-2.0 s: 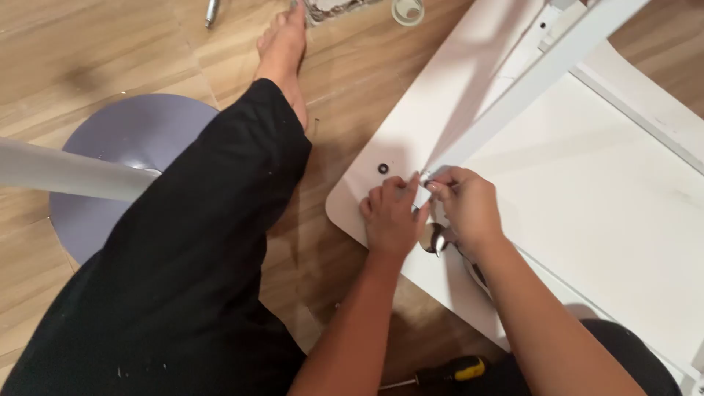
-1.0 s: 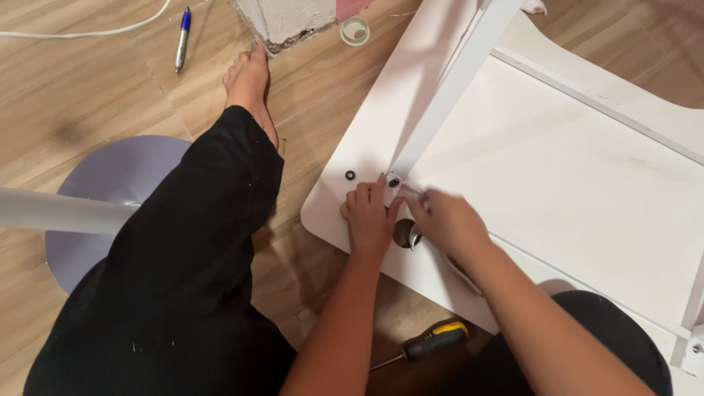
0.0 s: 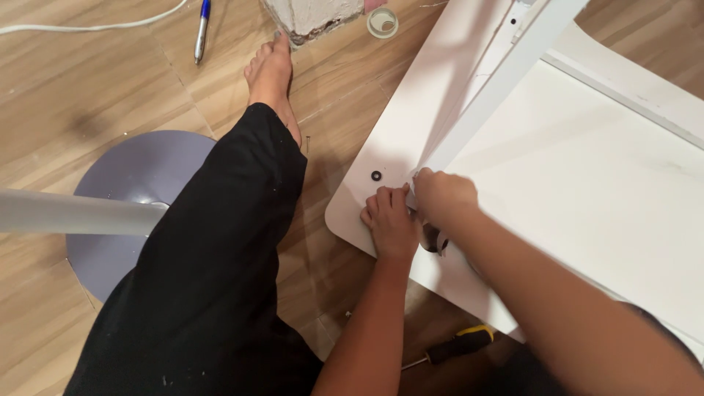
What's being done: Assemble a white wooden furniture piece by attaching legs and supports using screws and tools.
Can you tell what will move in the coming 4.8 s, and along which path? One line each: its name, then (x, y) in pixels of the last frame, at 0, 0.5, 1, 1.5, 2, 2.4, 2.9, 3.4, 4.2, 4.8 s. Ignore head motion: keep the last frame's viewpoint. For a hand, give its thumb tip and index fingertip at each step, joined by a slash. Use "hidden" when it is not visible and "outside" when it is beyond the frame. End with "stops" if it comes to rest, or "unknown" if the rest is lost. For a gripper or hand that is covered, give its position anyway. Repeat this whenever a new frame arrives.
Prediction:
steel multi-tool claw hammer: (442, 244) (442, 244) (442, 244) (475, 264) (478, 266) (485, 214) (498, 206) (473, 232) (473, 242) (491, 207)
left hand: (420, 210)/(407, 190) (425, 212)/(409, 187) (428, 204)/(408, 185) (432, 205)/(416, 185) (434, 208)/(421, 187) (430, 203)/(419, 193) (427, 206)/(417, 198) (433, 199)/(415, 196) (436, 195)/(419, 194) (433, 217)/(417, 201)
right hand: (419, 199)/(432, 187) (421, 197)/(432, 190) (427, 185)/(443, 191) (474, 290)/(501, 270) (472, 288)/(478, 259) (471, 239)/(468, 231) (488, 222)/(486, 218) (463, 240)/(461, 234) (481, 242)/(466, 243) (477, 236)/(489, 220)

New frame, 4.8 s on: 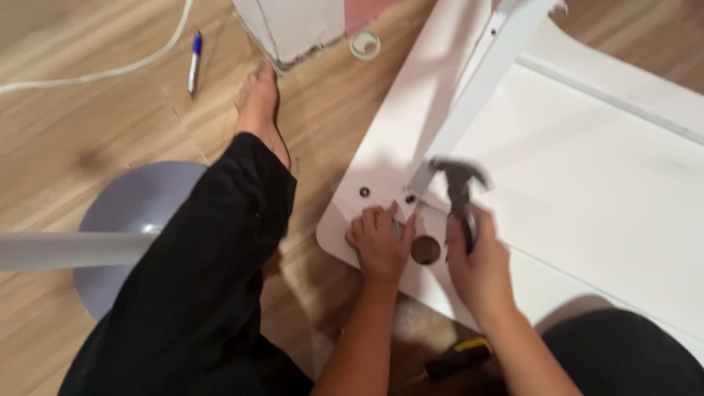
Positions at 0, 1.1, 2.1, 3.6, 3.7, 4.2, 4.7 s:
left hand: (412, 220)/(395, 206) outside outside outside outside outside outside
right hand: (447, 233)/(459, 216) outside outside outside outside outside outside

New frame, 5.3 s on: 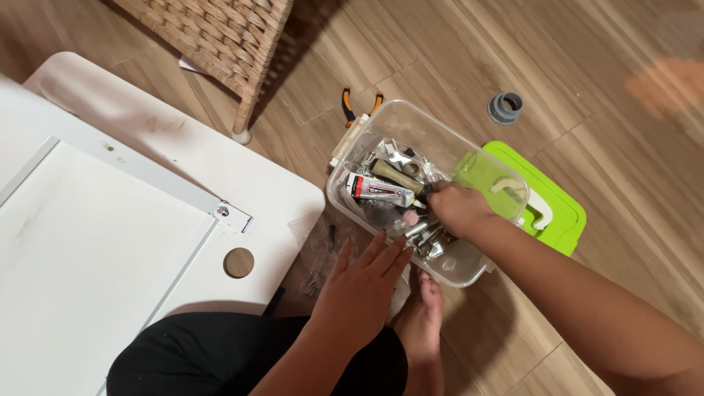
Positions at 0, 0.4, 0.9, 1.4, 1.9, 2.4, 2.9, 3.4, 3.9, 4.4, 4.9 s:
long silver screw: hidden (423, 223) outside outside outside outside outside outside outside stops
left hand: (390, 285)/(404, 247) (354, 313)/(334, 257) outside outside outside outside outside outside outside outside outside
right hand: (442, 218)/(437, 213) (434, 234)/(431, 234) outside outside outside outside outside outside outside outside outside

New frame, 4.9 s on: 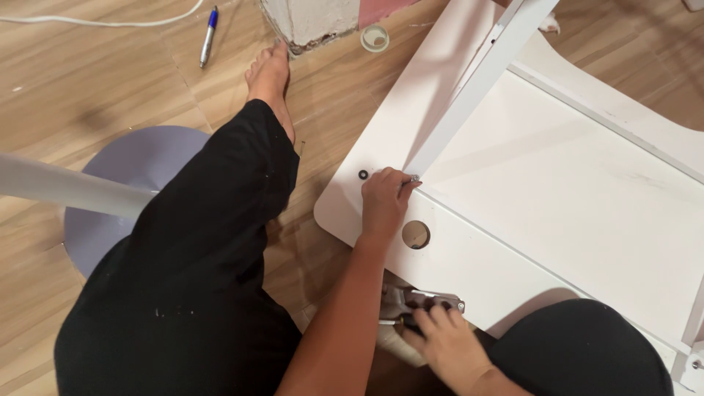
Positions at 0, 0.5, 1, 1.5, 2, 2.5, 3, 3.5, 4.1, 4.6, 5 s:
black and yellow screwdriver: (409, 321) (424, 339) (549, 273) (556, 188) (497, 170) (483, 136) (474, 128) (487, 133) (471, 153) (486, 133) (486, 139)
left hand: (418, 181)/(407, 181) (426, 186)/(416, 180) (433, 190)/(423, 181) (426, 184)/(421, 181) (423, 184)/(417, 182) (420, 187)/(419, 181) (423, 188)/(418, 180) stops
right hand: (426, 341)/(403, 325) (451, 350)/(449, 332) (556, 297)/(564, 276) (577, 212)/(582, 180) (513, 182)/(522, 158) (500, 115)/(549, 122) (476, 138)/(524, 147) (544, 125)/(484, 107) (502, 125)/(516, 107) (499, 146)/(536, 112) (504, 127)/(507, 113)

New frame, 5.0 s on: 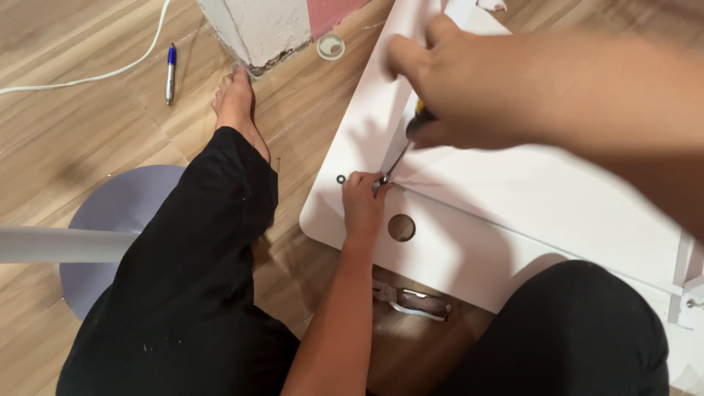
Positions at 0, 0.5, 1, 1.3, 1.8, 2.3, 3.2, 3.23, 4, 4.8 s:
black and yellow screwdriver: (418, 123) (412, 116) (429, 128) (417, 130) (405, 115) (432, 115) (397, 143) (400, 143) (386, 160) (418, 129)
right hand: (419, 110)/(424, 96) (440, 111)/(401, 83) (430, 134)/(427, 114) (426, 124)/(434, 122) (441, 100)/(404, 79) (474, 114)/(482, 82) (428, 121)/(399, 84) (429, 123)/(399, 84) (398, 142)/(410, 133) (412, 127)/(420, 101)

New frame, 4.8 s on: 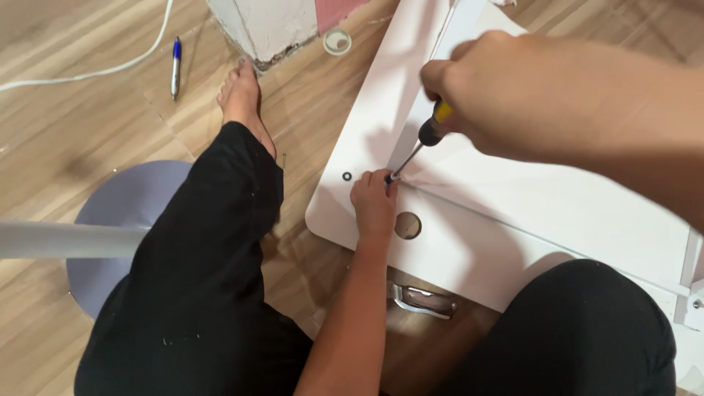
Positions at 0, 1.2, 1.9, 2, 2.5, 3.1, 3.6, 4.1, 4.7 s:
black and yellow screwdriver: (433, 129) (422, 131) (411, 152) (406, 166) (437, 155) (527, 134) (528, 219) (514, 220) (502, 171)
left hand: (396, 181)/(390, 172) (398, 183)/(379, 169) (395, 174)/(386, 172) (395, 175)/(385, 173) (396, 177)/(392, 171) (390, 183)/(382, 178) (388, 183)/(375, 188) (390, 184)/(377, 184) (385, 179)/(383, 176)
right hand: (428, 127)/(435, 101) (431, 138)/(457, 101) (442, 153)/(420, 119) (410, 147)/(440, 135) (425, 137)/(469, 142) (566, 123)/(572, 129) (566, 217)/(538, 232) (551, 218)/(531, 228) (513, 181)/(523, 158)

